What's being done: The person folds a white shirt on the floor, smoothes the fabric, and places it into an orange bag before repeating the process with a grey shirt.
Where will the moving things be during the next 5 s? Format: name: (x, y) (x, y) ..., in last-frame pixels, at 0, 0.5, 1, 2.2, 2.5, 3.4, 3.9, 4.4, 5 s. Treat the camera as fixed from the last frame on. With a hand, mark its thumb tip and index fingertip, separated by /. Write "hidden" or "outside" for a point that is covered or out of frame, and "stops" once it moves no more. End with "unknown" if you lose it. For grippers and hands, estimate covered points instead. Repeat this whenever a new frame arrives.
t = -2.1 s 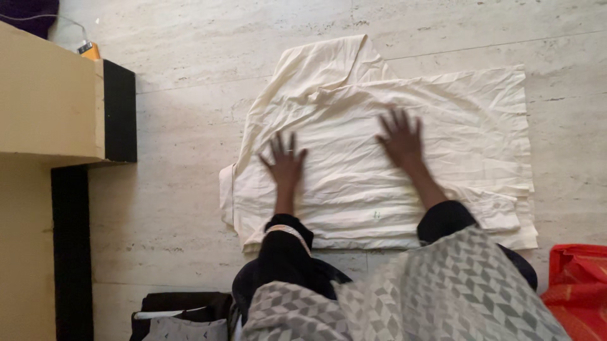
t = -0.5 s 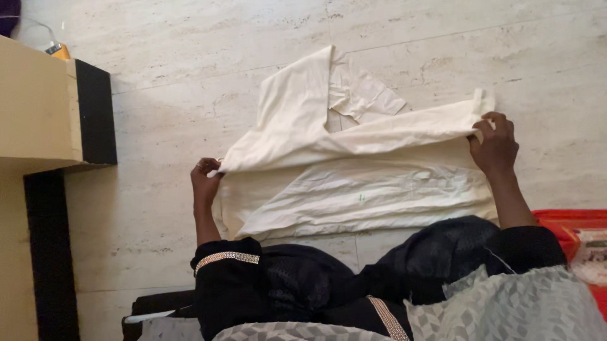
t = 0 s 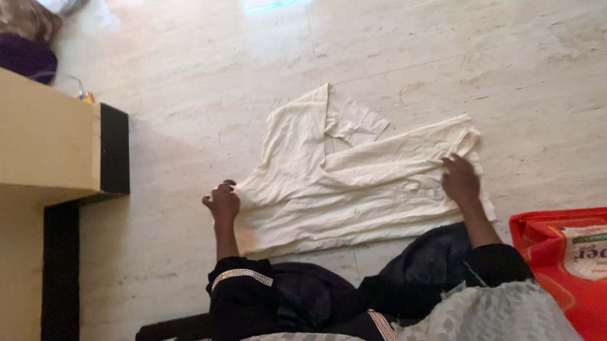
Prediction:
white collared shirt: (349, 189) (347, 182) (353, 181) (352, 197) (353, 194) (342, 194) (349, 189) (342, 182) (346, 176)
left hand: (232, 195)/(234, 186) (277, 132)/(255, 132) (306, 200)/(312, 183) (259, 204)/(227, 195) (246, 182)/(221, 172) (262, 174)/(232, 157) (255, 167)/(242, 172) (255, 169)/(258, 171) (247, 160)/(242, 160)
right hand: (444, 172)/(444, 154) (432, 170)/(434, 151) (441, 166)/(443, 147) (319, 225)/(302, 200) (314, 196)/(313, 191) (282, 278)/(283, 271) (427, 154)/(439, 141) (453, 144)/(450, 138) (449, 144)/(451, 139)

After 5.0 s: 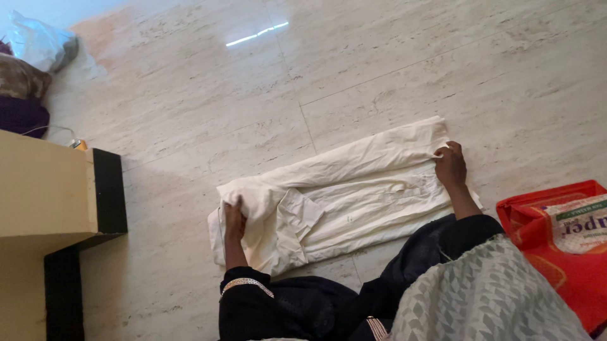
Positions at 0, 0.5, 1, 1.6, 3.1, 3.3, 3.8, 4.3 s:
white collared shirt: (341, 199) (340, 204) (342, 200) (346, 198) (339, 218) (332, 218) stops
left hand: (243, 194)/(239, 195) (254, 211)/(244, 207) (260, 224)/(251, 219) (253, 232)/(232, 222) (260, 227)/(239, 212) (258, 219)/(239, 202) (247, 207)/(229, 192) (247, 210)/(215, 200)
right hand: (435, 157)/(436, 152) (429, 169)/(435, 153) (383, 190)/(391, 166) (312, 244)/(302, 220) outside/(287, 318) outside/(299, 326) outside/(306, 330) outside/(290, 320)

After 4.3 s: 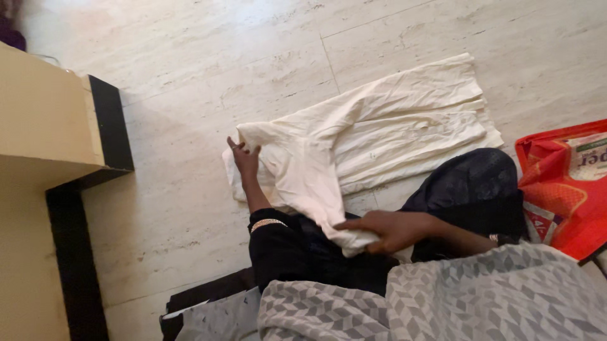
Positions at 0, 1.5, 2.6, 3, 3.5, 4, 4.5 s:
white collared shirt: (362, 140) (364, 136) (376, 130) (378, 137) (372, 138) (371, 139) (356, 136)
left hand: (264, 145)/(230, 134) (261, 155)/(259, 152) (329, 154)/(328, 144) (330, 159)/(328, 153) (333, 155)/(328, 153) (327, 166)/(324, 164) (325, 163)/(315, 150)
right hand: (372, 253)/(332, 230) (445, 26)/(451, 30) (445, 84)/(470, 73) (454, 74)/(465, 74) (456, 50)/(456, 47) (463, 94)/(472, 87) (446, 104)/(479, 97)

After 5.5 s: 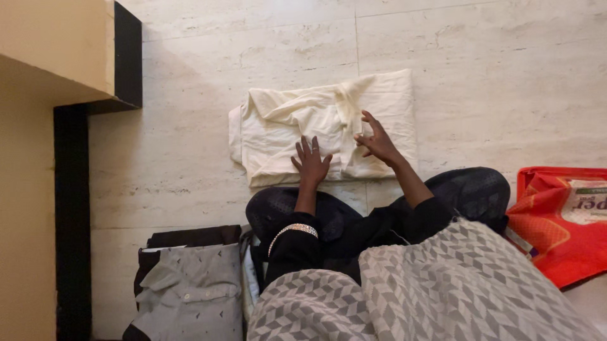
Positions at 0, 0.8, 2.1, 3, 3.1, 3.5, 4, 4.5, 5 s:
white collared shirt: (324, 131) (323, 132) (371, 137) (363, 131) (364, 131) (367, 125) (363, 127) (363, 139) (371, 127)
left hand: (332, 156)/(315, 137) (286, 139)/(272, 142) (342, 162)/(323, 139) (325, 102)/(316, 98) (327, 101)/(321, 101) (316, 76)/(311, 73) (320, 120)/(311, 117) (319, 114)/(310, 111) (326, 105)/(305, 96)
right hand: (358, 137)/(367, 114) (352, 193)/(355, 160) (396, 130)/(401, 125) (407, 112)/(409, 108) (406, 109)/(409, 107) (422, 105)/(427, 99) (406, 121)/(416, 108) (402, 100)/(410, 102) (390, 102)/(412, 85)

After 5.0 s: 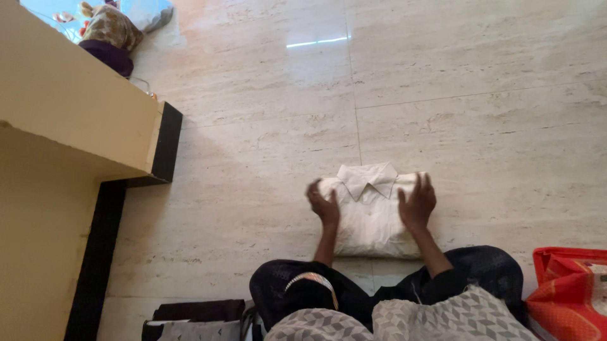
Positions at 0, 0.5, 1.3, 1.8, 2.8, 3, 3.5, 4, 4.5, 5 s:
left hand: (336, 190)/(316, 182) (353, 220)/(344, 203) (287, 216)/(286, 213) (288, 216)/(286, 213) (369, 252)/(360, 231) (366, 256)/(350, 236) (359, 241)/(343, 221) (364, 243)/(349, 221) (379, 242)/(371, 219) (356, 215)/(338, 195)
right hand: (396, 190)/(416, 174) (374, 230)/(385, 209) outside/(339, 337) outside (398, 233)/(409, 213) (406, 235)/(427, 218) (405, 227)/(423, 211) (393, 231)/(404, 211) (377, 237)/(378, 216) (381, 219)/(384, 198)

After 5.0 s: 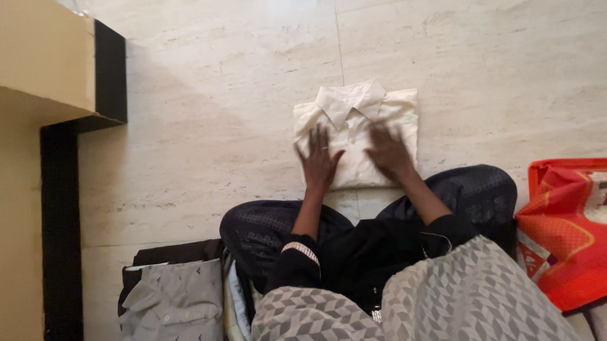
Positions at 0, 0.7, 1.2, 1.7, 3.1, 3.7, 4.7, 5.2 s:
white collared shirt: (357, 138) (357, 138) (352, 135) (350, 132) (360, 145) (360, 145) (366, 156) (464, 148)
left hand: (339, 148)/(318, 127) (301, 112)/(292, 101) (302, 101)/(300, 99) (295, 105)/(297, 98) (318, 168)/(301, 153) (366, 203)/(356, 164) (325, 155)/(332, 157) (416, 156)/(408, 138)
right hand: (366, 150)/(369, 127) (395, 103)/(404, 89) (398, 102)/(399, 91) (374, 111)/(376, 92) (399, 153)/(421, 134) (391, 160)/(416, 139) (398, 160)/(390, 158) (502, 199)/(493, 185)

